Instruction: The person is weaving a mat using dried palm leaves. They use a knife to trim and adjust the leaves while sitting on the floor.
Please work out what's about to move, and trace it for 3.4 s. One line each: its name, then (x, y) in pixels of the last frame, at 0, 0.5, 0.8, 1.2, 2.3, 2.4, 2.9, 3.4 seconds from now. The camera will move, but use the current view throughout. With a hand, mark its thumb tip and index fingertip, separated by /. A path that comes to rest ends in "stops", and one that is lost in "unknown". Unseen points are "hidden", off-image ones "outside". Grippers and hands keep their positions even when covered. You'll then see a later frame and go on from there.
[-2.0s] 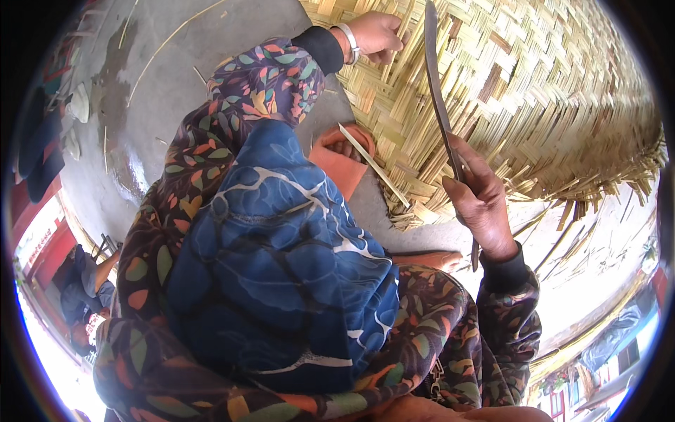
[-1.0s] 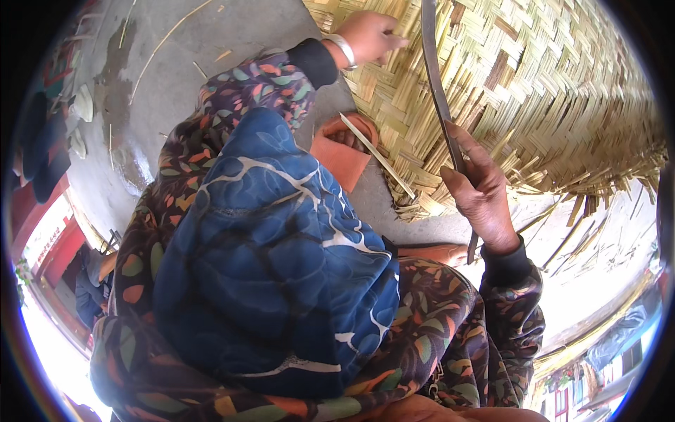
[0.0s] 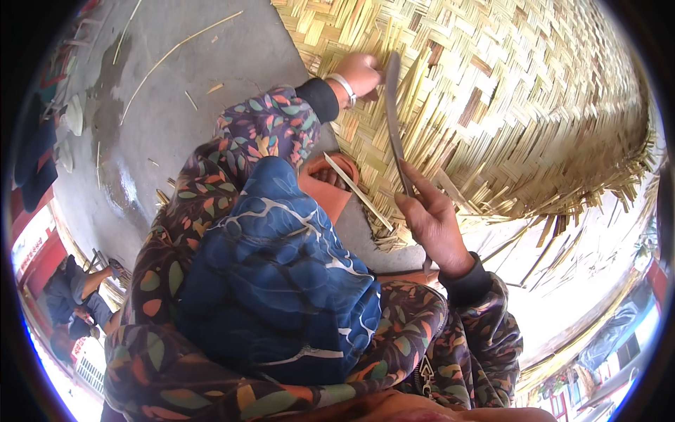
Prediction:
long curved metal knife: (398, 142) (402, 129) (399, 121) (397, 131) (396, 110) (397, 110) (403, 110) (465, 159)
left hand: (393, 76)/(382, 81) (398, 65)/(394, 73) (406, 64)/(393, 68) (391, 61)/(382, 68) (394, 83)/(384, 87) (397, 74)/(385, 79) (395, 78)/(368, 67) (403, 68)/(394, 56)
right hand: (402, 200)/(402, 170) (400, 175)/(409, 148) (388, 157)/(404, 130) (396, 184)/(404, 160) (385, 145)/(399, 116) (384, 145)/(397, 116) (389, 152)/(398, 124) (475, 249)/(473, 203)

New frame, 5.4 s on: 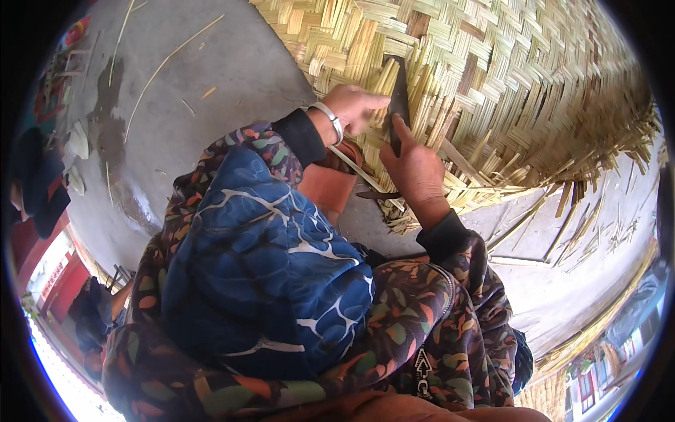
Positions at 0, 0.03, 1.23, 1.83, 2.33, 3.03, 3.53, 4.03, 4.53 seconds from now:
long curved metal knife: (400, 110) (402, 110) (488, 146) (415, 157) (421, 152) (412, 138) (409, 134) (412, 126) (435, 178)
left hand: (388, 98)/(383, 107) (392, 94)/(387, 104) (406, 96)/(401, 89) (400, 102)/(396, 109) (400, 100)/(393, 105) (406, 85)/(405, 90) (405, 103)/(399, 113) (404, 109)/(385, 103) (403, 99)/(392, 92)
right hand: (387, 150)/(398, 120) (390, 150)/(401, 120) (475, 218)/(488, 170) (429, 224)/(425, 190) (422, 204)/(426, 178) (401, 186)/(414, 161) (397, 180)/(410, 153) (399, 172)/(412, 143) (434, 249)/(444, 214)

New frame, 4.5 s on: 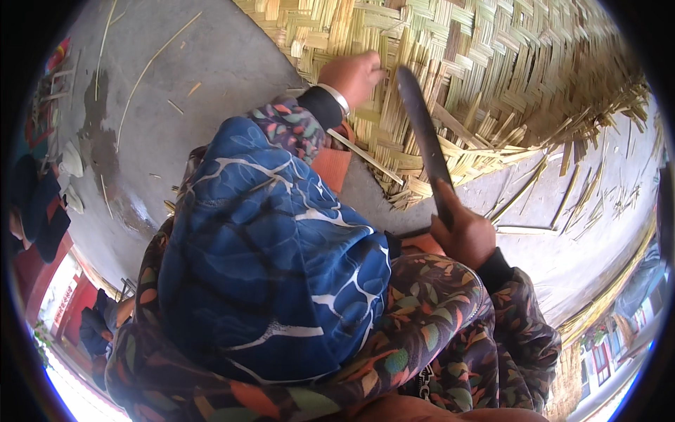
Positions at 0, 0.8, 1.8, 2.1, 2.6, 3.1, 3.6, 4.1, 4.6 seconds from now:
long curved metal knife: (429, 146) (415, 142) (405, 109) (407, 109) (435, 163) (446, 117) (382, 119) (374, 114) (402, 126)
left hand: (386, 71)/(375, 65) (392, 82)/(387, 91) (400, 84)/(393, 94) (403, 97)/(377, 90) (397, 87)/(374, 79) (417, 108)/(402, 107) (417, 109)/(400, 110) (411, 117)/(395, 117) (408, 105)/(404, 114)
right hand: (437, 219)/(443, 181) (432, 191)/(425, 168) (400, 149)/(411, 119) (400, 152)/(409, 121) (451, 233)/(452, 198) (446, 174)/(447, 136) (418, 195)/(403, 155) (408, 182)/(395, 143) (422, 190)/(418, 149)

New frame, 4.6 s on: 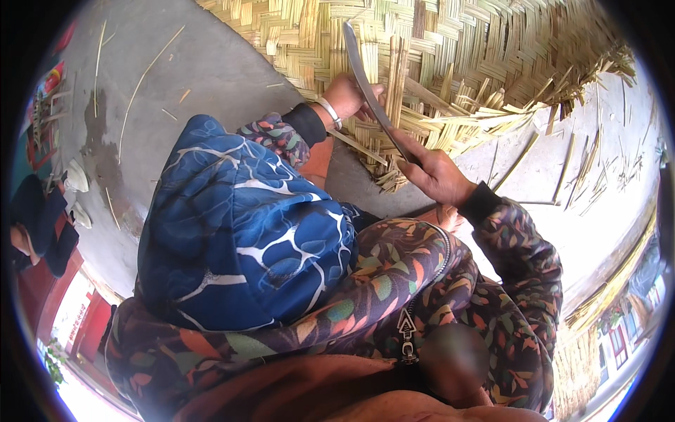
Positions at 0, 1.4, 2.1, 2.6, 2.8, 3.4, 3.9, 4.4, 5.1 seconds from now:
long curved metal knife: (376, 107) (399, 103) (422, 119) (429, 132) (431, 133) (425, 136) (421, 127) (406, 123) (407, 114)
left hand: (383, 87)/(382, 97) (380, 71)/(373, 79) (380, 85)/(360, 80) (401, 99)/(394, 99) (394, 101)/(386, 103) (398, 94)/(385, 101) (402, 86)/(394, 94) (401, 78)/(392, 87) (397, 82)/(390, 90)
right hand: (404, 167)/(395, 127) (402, 140)/(408, 109) (447, 180)/(443, 145) (449, 196)/(446, 163) (451, 190)/(446, 159) (452, 196)/(446, 166) (435, 174)/(436, 145) (404, 165)/(412, 137) (406, 161)/(410, 129)

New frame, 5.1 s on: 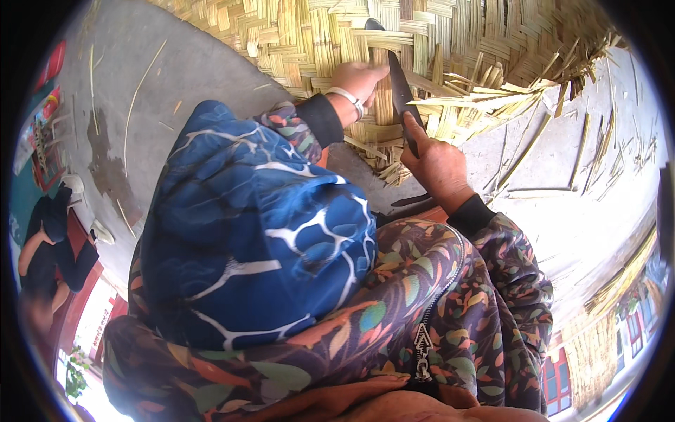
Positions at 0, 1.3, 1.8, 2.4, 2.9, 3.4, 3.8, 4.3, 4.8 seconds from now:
long curved metal knife: (404, 101) (365, 67) outside outside hidden hidden (585, 8) (580, 11) (583, 13)
left hand: (390, 68)/(383, 77) (367, 143)/(364, 141) (376, 148)/(371, 144) (375, 147)/(369, 141) (360, 81)/(347, 77) (565, 175)/(572, 164) (503, 84)/(522, 55) (482, 83)/(501, 55) (483, 79)/(505, 56)
right hand: (408, 152)/(409, 117) (386, 126)/(378, 87) (292, 52)/(279, 15) outside unknown

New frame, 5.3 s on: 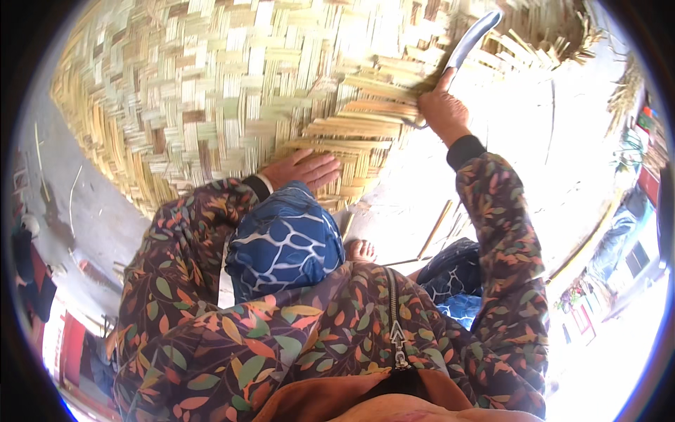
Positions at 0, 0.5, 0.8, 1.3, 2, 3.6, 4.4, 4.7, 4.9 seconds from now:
long curved metal knife: (457, 58) (464, 57) (456, 54) (472, 64) (277, 3) (230, 24) (280, 176) (280, 162) (282, 157)
left hand: (316, 198)/(337, 174) (325, 200)/(340, 175) (316, 199)/(332, 177) (328, 192)/(342, 174) (312, 186)/(318, 165) (303, 147)/(299, 142) (312, 204)/(294, 200) (283, 216)/(266, 225) (285, 220)/(279, 222)
right hand: (433, 101)/(438, 93) (438, 103)/(447, 92) (435, 102)/(437, 93) (459, 106)/(454, 85) (326, 31)/outside (294, 11)/(251, 5) (350, 169)/(308, 166) (344, 154)/(306, 155) (347, 153)/(308, 150)

